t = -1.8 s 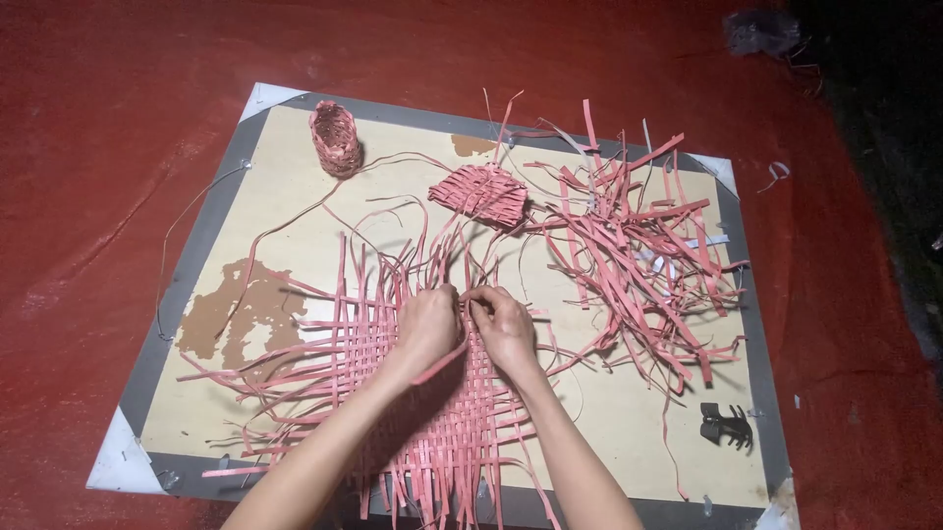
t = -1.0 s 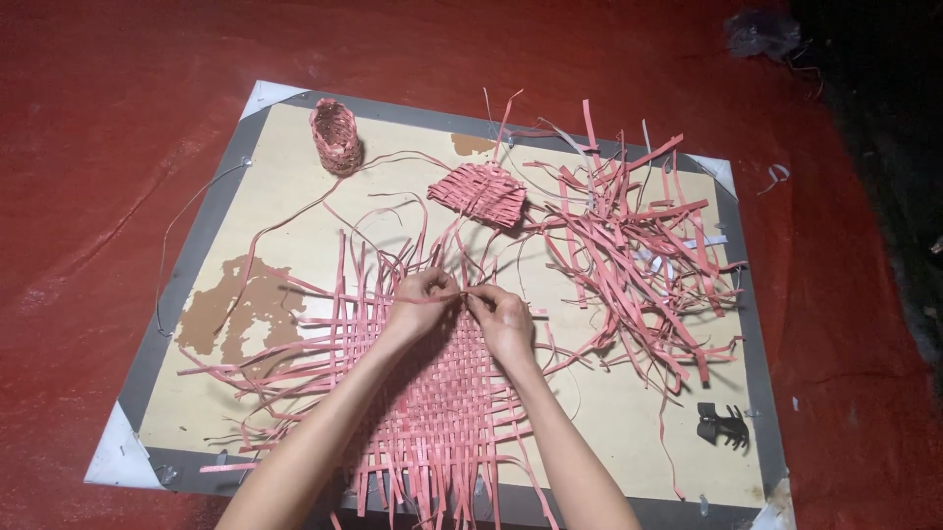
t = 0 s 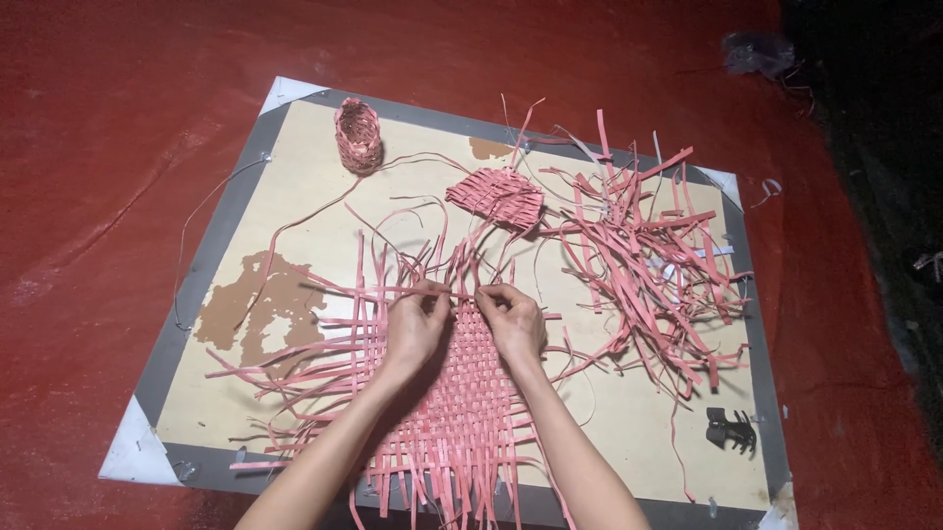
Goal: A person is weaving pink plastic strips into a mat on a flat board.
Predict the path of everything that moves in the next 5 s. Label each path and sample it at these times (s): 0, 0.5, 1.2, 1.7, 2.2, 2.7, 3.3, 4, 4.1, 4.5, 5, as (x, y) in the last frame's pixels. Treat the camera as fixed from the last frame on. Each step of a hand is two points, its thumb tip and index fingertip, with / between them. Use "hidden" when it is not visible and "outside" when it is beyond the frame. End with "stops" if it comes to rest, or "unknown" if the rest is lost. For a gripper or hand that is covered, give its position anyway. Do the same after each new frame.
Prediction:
pink plastic weaving strip: (436, 291) (439, 290) (469, 281) (468, 283) (465, 279) (451, 287) (459, 277) (465, 281) (464, 282) (466, 282) (463, 289)
left hand: (449, 306)/(456, 300) (454, 310)/(458, 305) (461, 290)/(457, 286) (461, 292)/(462, 284) (473, 291)/(464, 262) (477, 286)/(457, 267) (478, 285)/(461, 268) (454, 295)/(454, 287) (457, 299)/(446, 297) (462, 297)/(456, 293) (461, 301)/(458, 299)
right hand: (477, 304)/(479, 299) (470, 301)/(461, 288) (475, 300)/(474, 291) stops

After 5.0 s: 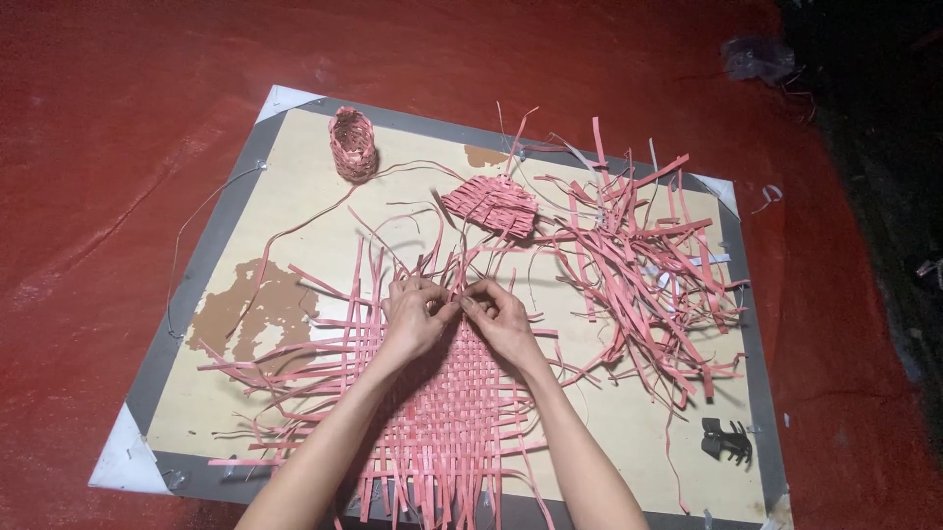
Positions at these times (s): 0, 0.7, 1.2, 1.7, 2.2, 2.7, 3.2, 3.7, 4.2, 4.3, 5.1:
pink plastic weaving strip: (455, 296) (453, 292) (426, 292) (420, 321) (426, 300) (429, 315) (425, 317) (421, 300) (456, 279) (454, 302) (446, 292)
left hand: (454, 308)/(451, 306) (453, 302)/(448, 298) (447, 303)/(445, 300) (438, 316)/(438, 316) (436, 307)/(448, 310) (444, 299)/(437, 298) (443, 295)/(442, 294) (439, 292)/(443, 294) (443, 300)/(438, 296) (437, 298)/(429, 285) (446, 303)/(443, 291)
right hand: (461, 304)/(461, 296) (474, 323)/(461, 325) (480, 313)/(463, 295) (471, 315)/(453, 300) (460, 306)/(452, 297) (461, 313)/(452, 302) (464, 313)/(452, 307) (450, 310)/(452, 306) (457, 308)/(459, 304) (457, 314)/(458, 308) (452, 304)/(450, 295)

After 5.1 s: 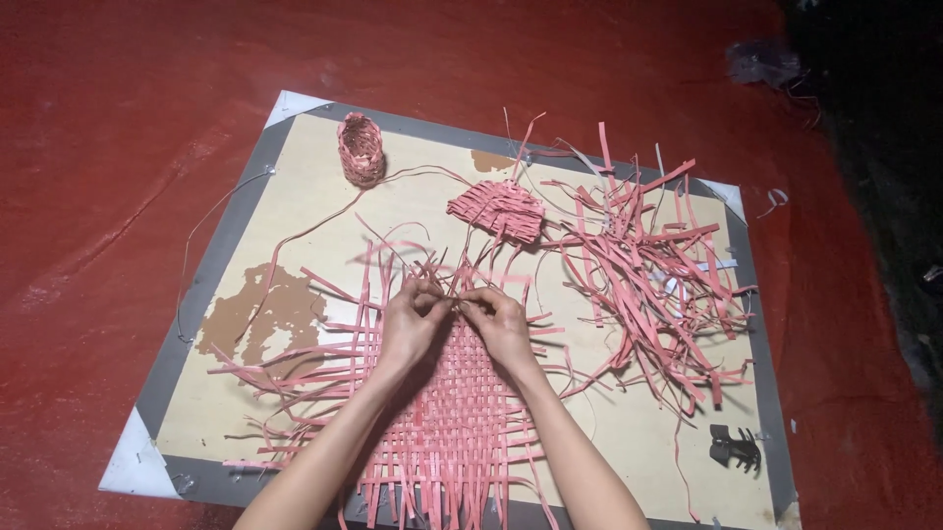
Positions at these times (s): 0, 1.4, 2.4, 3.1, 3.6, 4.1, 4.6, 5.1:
pink plastic weaving strip: (451, 297) (433, 298) (419, 297) (421, 310) (420, 307) (413, 303) (432, 303) (420, 297)
left hand: (452, 308)/(448, 296) (441, 299)/(440, 300) (428, 314)/(442, 303) (428, 298)/(454, 296) (439, 300)/(463, 298) (443, 309)/(451, 308) (440, 330)/(453, 328) (427, 317)/(425, 313)

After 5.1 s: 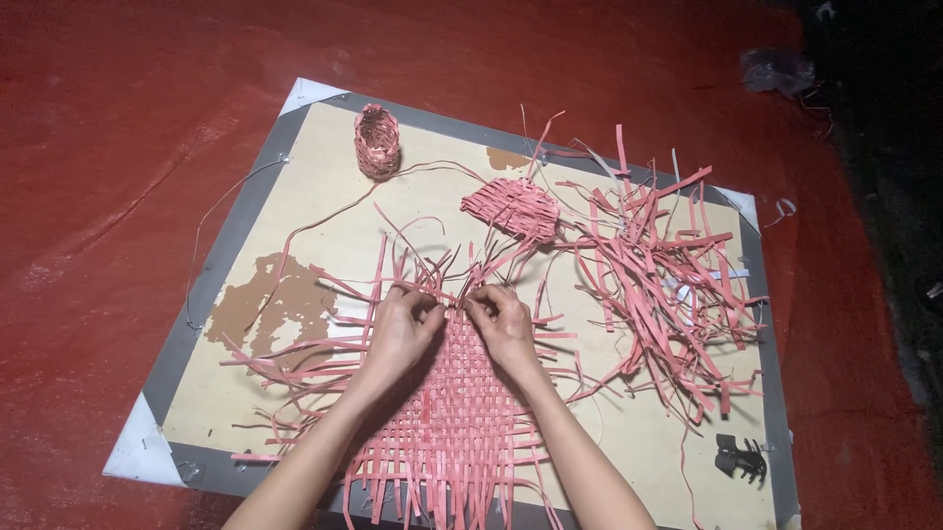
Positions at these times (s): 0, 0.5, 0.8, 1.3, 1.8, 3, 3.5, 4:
left hand: (439, 314)/(437, 309) (439, 295)/(440, 292) (441, 306)/(450, 297) (448, 319)/(452, 311) (427, 331)/(432, 312) (430, 305)/(438, 295) stops
right hand: (466, 307)/(466, 304) (458, 306)/(447, 296) stops

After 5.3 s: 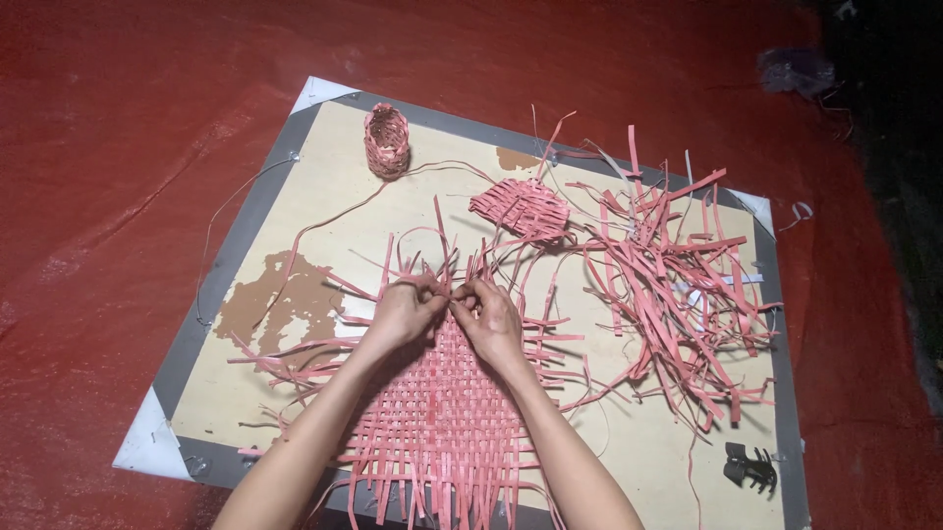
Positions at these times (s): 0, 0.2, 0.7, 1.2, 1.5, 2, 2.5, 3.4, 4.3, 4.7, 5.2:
pink plastic weaving strip: (441, 287) (452, 264) (468, 318) (464, 305) (436, 322) (446, 300) (436, 291) (404, 293) (405, 293) (414, 290) (411, 283)
left hand: (442, 302)/(445, 303) (450, 311)/(451, 307) (431, 341)/(459, 326) (421, 333)/(458, 319) (425, 332)/(459, 319) (422, 329)/(454, 291) (420, 291)/(423, 283) (421, 303)/(423, 304) (426, 307)/(437, 294) (434, 304)/(433, 297) (431, 302)/(422, 315)

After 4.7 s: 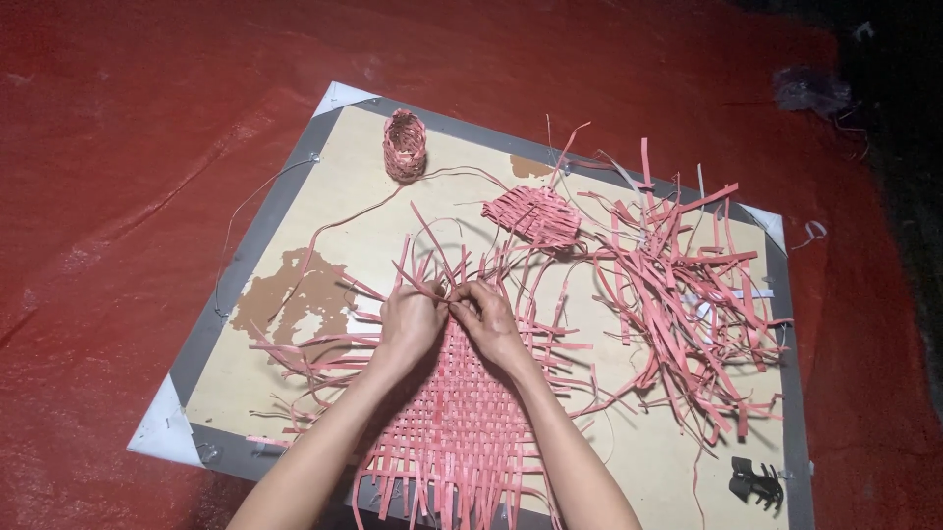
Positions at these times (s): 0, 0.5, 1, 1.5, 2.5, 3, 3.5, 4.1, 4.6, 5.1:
pink plastic weaving strip: (424, 290) (422, 283) (440, 295) (420, 292) (409, 299) (405, 298) (418, 282) (425, 288) (411, 294) (414, 299)
left hand: (444, 305)/(443, 298) (441, 303)/(432, 315) (433, 321)/(449, 299) (435, 295)/(434, 305) (423, 320)/(425, 320) (412, 317)/(419, 315) (427, 310)/(432, 306) (424, 302)/(426, 301) (425, 319)/(428, 316) (425, 314)/(429, 308)
right hand: (452, 310)/(452, 303) (450, 302)/(451, 298) (447, 307)/(442, 296) (444, 302)/(444, 297) (440, 301)/(459, 292) (428, 309)/(420, 297) (435, 303)/(431, 298) (435, 303)/(434, 299) (433, 313)/(434, 303) (436, 312)/(435, 305)

